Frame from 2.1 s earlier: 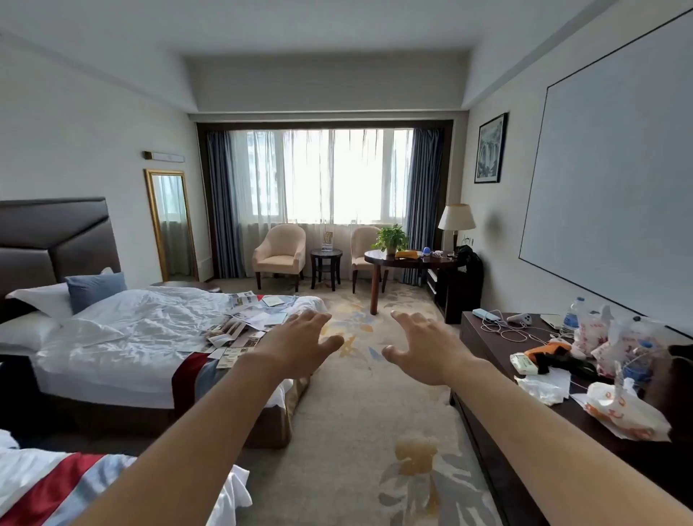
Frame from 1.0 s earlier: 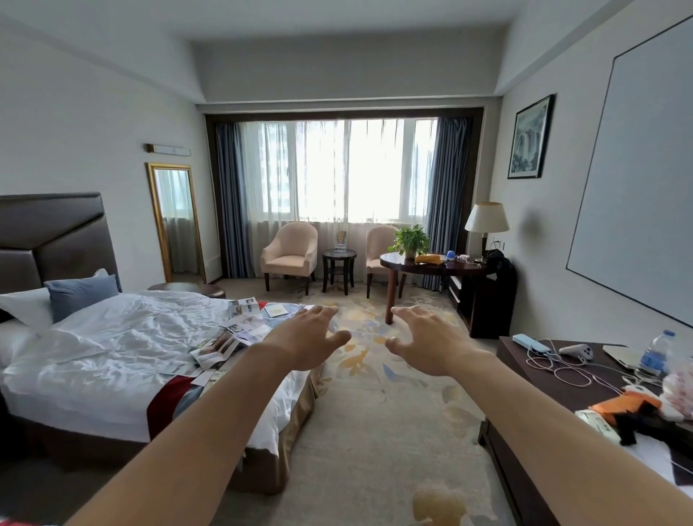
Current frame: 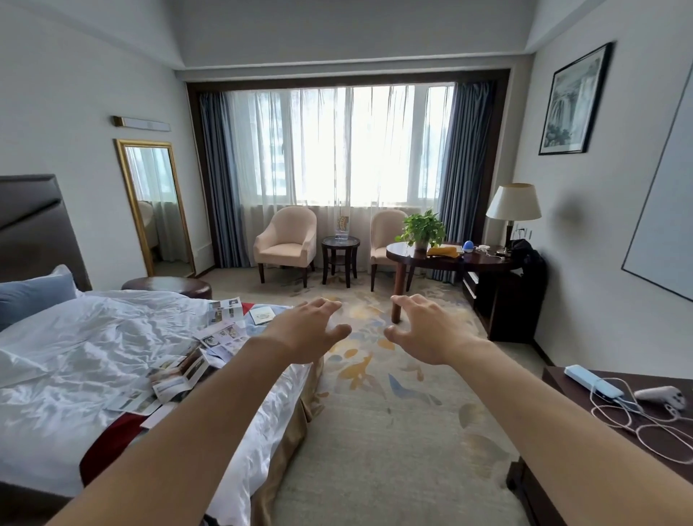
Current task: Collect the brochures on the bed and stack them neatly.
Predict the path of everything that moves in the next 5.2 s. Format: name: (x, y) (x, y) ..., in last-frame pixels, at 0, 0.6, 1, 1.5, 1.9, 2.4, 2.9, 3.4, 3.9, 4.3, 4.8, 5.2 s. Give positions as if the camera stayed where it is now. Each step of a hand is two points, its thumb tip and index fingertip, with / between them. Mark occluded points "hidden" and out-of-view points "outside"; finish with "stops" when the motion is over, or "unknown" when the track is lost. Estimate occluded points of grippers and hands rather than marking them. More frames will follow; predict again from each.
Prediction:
light blue brochure with teal skyline: hidden hidden hidden hidden (261, 346) (261, 346) (261, 346) (261, 346) (261, 346) (261, 346) (264, 346) (240, 338)
left hand: (350, 320)/(342, 295) (336, 266)/(333, 253) (342, 248)/(339, 239) (341, 233)/(338, 227) (325, 223)/(321, 219) (279, 230)/(271, 228) (228, 268)/(215, 270) (205, 296)/(194, 300) (208, 343)/(198, 349) (219, 355)/(209, 356) (227, 355)/(217, 357) (235, 335)/(214, 342)
right hand: (382, 323)/(392, 290) (357, 269)/(365, 251) (359, 251)/(364, 239) (356, 235)/(359, 225) (336, 224)/(338, 216) (286, 235)/(283, 228) (241, 271)/(230, 267) (217, 299)/(206, 297) (219, 337)/(207, 337) (241, 351)/(235, 354) (247, 349)/(245, 352) (231, 332)/(230, 333)

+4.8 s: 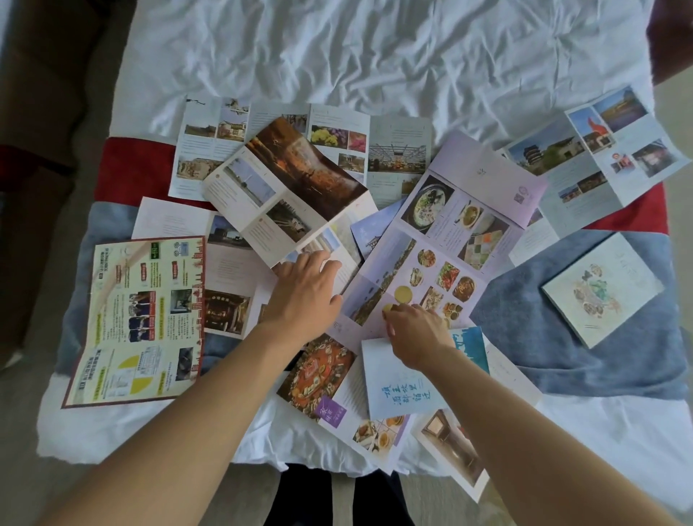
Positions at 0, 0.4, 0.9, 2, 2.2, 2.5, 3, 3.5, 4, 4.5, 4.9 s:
light blue brochure with teal skyline: (424, 374) (401, 315) (395, 275) (464, 240) (522, 235) (625, 249) (613, 258) (601, 248) (585, 231) (602, 233) (606, 249)
cream booklet with food illustration: (602, 290) (602, 290) (602, 290) (602, 290) (602, 290) (602, 290) (602, 290) (600, 291) (641, 285) (614, 282) (614, 283)
left hand: (338, 295)/(335, 264) (389, 309)/(362, 243) (417, 325)/(369, 237) (496, 282)/(430, 190) (557, 280)/(491, 184) (640, 290)/(585, 202) (615, 293)/(586, 221) (596, 283)/(572, 214) (587, 269)/(552, 202) (601, 270)/(569, 199) (605, 287)/(570, 209)
right hand: (399, 329)/(390, 325) (429, 269)/(423, 270) (441, 259)/(440, 252) (508, 283)/(538, 247) (559, 281)/(587, 248) (633, 301)/(648, 280) (624, 322)/(638, 312) (618, 309)/(616, 318) (659, 314)/(669, 308) (633, 309)/(635, 300) (633, 306)/(633, 296)

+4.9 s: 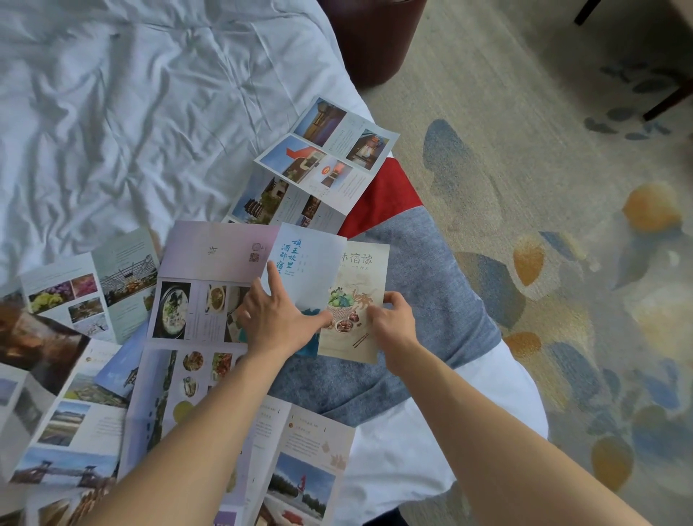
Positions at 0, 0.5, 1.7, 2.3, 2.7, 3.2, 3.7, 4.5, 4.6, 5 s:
light blue brochure with teal skyline: (304, 287) (323, 304) (361, 345) (372, 342) (372, 335) stops
cream booklet with food illustration: (348, 300) (354, 313) (374, 341) (393, 332) (402, 320) stops
purple food brochure with crab cover: (193, 374) (193, 374) (193, 374) (193, 374) (193, 374) (193, 374) (193, 374) (193, 374) (142, 384) (125, 385)
left hand: (333, 314)/(269, 261) (360, 320)/(295, 277) (362, 375)/(343, 324) (365, 367)/(355, 307) (361, 355)/(366, 319) (340, 347)/(333, 320) (234, 373)/(224, 349) (169, 305)/(151, 275) (172, 296)/(157, 266) (154, 293)/(144, 269)
right hand: (375, 311)/(373, 301) (372, 327)/(368, 314) (394, 359)/(381, 328) (378, 367)/(363, 305) (378, 330)/(362, 296) (364, 325)/(348, 298) (267, 351)/(255, 322) (245, 307)/(242, 267) (250, 299)/(244, 260) (246, 291)/(247, 267)

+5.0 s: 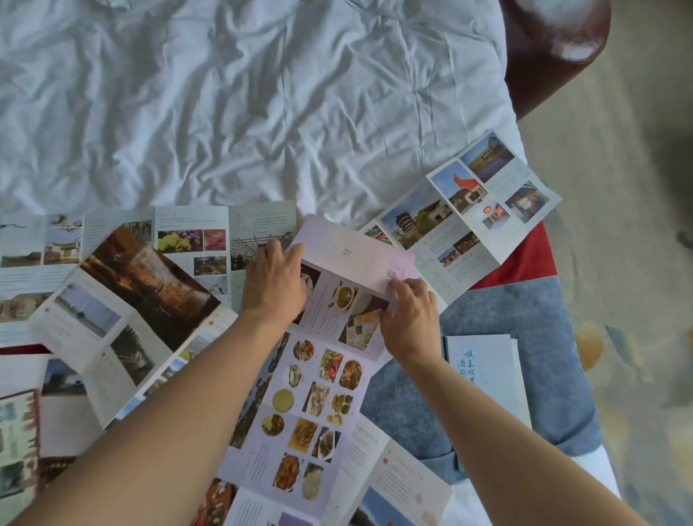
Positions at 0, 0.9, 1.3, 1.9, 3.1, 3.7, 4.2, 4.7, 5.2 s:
purple food brochure with crab cover: (305, 390) (283, 453) (275, 447) (281, 439) (309, 395) (327, 396) (375, 389) (480, 405) (495, 406)
left hand: (297, 278)/(295, 250) (252, 389)/(252, 358) (244, 360)/(235, 329) (255, 339)/(252, 322) (245, 392)/(238, 387) (317, 380)/(286, 357) (349, 396)/(342, 350) (459, 424)/(456, 373) (475, 432)/(463, 379)
right hand: (388, 310)/(394, 284) (327, 403)/(330, 375) (306, 384)/(321, 333) (284, 407)/(303, 335) (368, 376)/(362, 369) (354, 374)/(344, 337) (399, 400)/(391, 350) (503, 424)/(492, 378) (516, 425)/(498, 386)

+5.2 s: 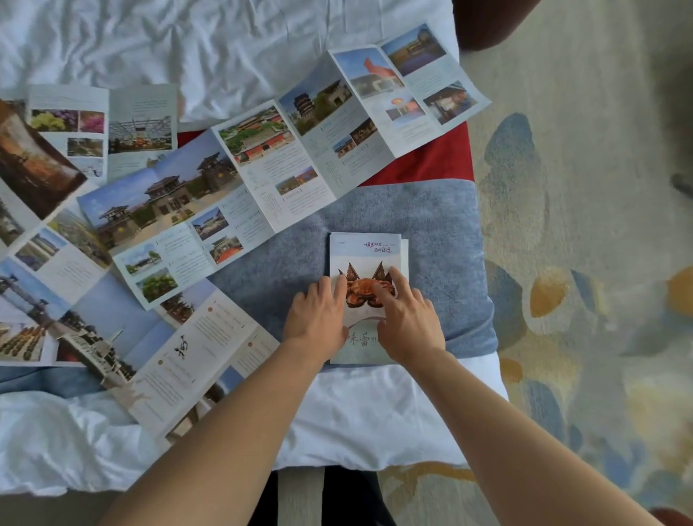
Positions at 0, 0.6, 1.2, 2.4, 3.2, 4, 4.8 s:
pale green sightseeing brochure with horse statue cover: (275, 167) (275, 167) (275, 167) (268, 163) (317, 149) (355, 132) (382, 125)
left hand: (347, 325)/(339, 271) (350, 321)/(358, 269) (345, 314)/(355, 275) (114, 224)/(82, 199) (203, 204)/(176, 197) (291, 147)/(259, 140) (338, 136)/(323, 131)
right hand: (388, 318)/(375, 280) (369, 322)/(374, 278) (372, 298)/(372, 261) (195, 257)/(203, 213) (280, 209)/(301, 185) (387, 150)/(386, 127) (381, 155)/(401, 133)

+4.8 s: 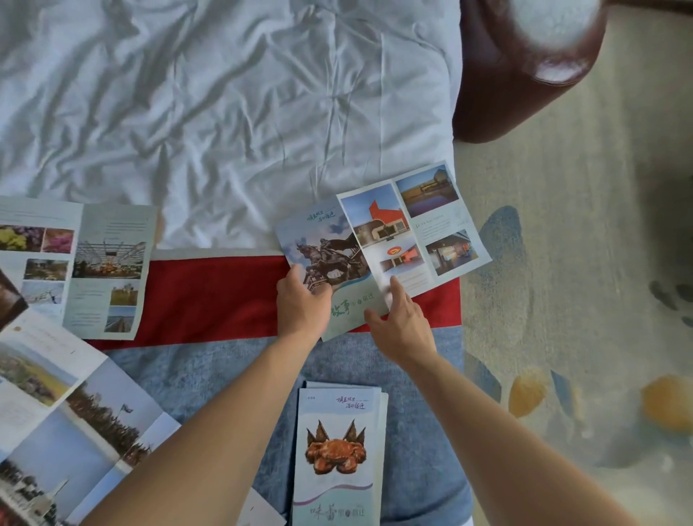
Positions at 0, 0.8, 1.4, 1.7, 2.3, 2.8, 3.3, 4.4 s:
pale green sightseeing brochure with horse statue cover: (374, 255) (392, 268) (433, 291) (428, 300) (386, 381) (336, 479) (335, 481) (343, 474)
left hand: (326, 284)/(310, 269) (362, 273)/(346, 248) (399, 313)/(408, 271) (391, 320)/(406, 285) (345, 415)/(361, 377) (303, 505)/(316, 468) (316, 479)/(300, 428) (333, 491)/(341, 415)
right hand: (368, 309)/(392, 280) (410, 315)/(426, 284) (433, 328)/(455, 285) (429, 335)/(441, 294) (397, 418)/(396, 371) (356, 506)/(349, 453) (359, 487)/(381, 445) (352, 467)/(356, 409)

